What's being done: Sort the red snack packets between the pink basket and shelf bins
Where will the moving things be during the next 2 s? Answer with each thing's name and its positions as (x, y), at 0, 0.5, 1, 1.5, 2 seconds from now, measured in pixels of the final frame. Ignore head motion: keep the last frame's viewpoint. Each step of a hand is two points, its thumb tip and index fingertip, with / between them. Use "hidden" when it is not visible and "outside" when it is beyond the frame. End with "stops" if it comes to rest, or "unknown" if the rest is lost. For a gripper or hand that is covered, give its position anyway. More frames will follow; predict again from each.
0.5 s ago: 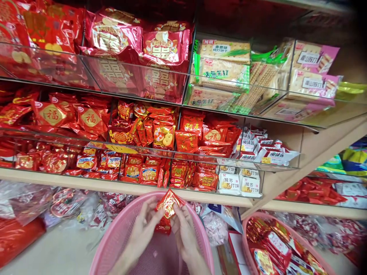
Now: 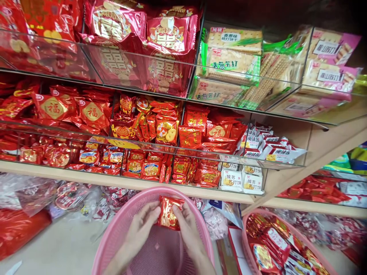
red and gold snack packet: (170, 213) (163, 219) (162, 210) (165, 222) (159, 230)
left hand: (162, 209)/(164, 207) (157, 210)/(157, 214) (152, 210)/(150, 210) (153, 223)/(154, 227) (150, 230)/(149, 233)
right hand: (174, 207)/(173, 201) (170, 212)/(171, 198) (177, 204)/(171, 208) (180, 215)/(177, 222) (172, 227)/(169, 233)

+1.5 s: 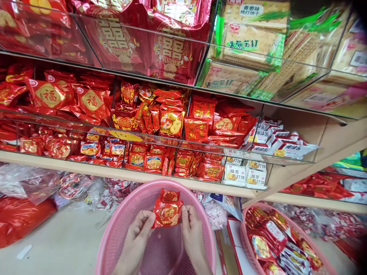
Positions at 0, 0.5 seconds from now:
red and gold snack packet: (168, 215) (162, 222)
left hand: (157, 215)/(157, 219) (154, 222)/(152, 225)
right hand: (183, 208)/(179, 215) (175, 219)/(172, 225)

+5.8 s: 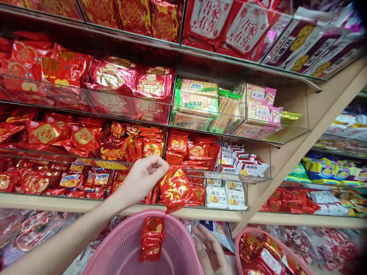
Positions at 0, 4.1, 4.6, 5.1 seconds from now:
stack of red packets with gold lettering: (175, 189) outside outside outside
left hand: (169, 166)/(167, 173) outside/(159, 256) outside/(148, 274) outside

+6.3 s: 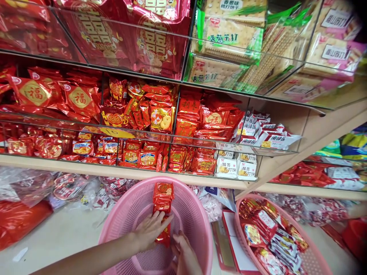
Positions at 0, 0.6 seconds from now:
left hand: (149, 242)/(173, 217) (150, 236)/(154, 216)

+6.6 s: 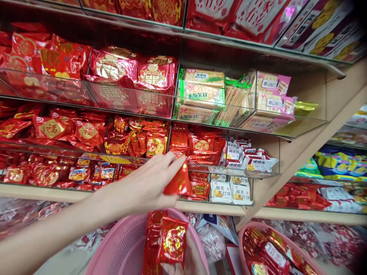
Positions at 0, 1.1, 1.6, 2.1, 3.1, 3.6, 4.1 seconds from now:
stack of red packets with gold lettering: (173, 241) outside (151, 273) (156, 273) (151, 268) stops
left hand: (177, 194)/(188, 161) outside/(158, 263) outside/(162, 245) outside/(168, 246) (152, 258)/(156, 249) (149, 243)/(159, 247) (147, 239)/(159, 242)
right hand: (185, 228)/(171, 227) (155, 274)/(145, 271) (165, 274)/outside (175, 270)/outside (163, 250)/(161, 248) (160, 244)/(153, 245) (163, 240)/(155, 241)

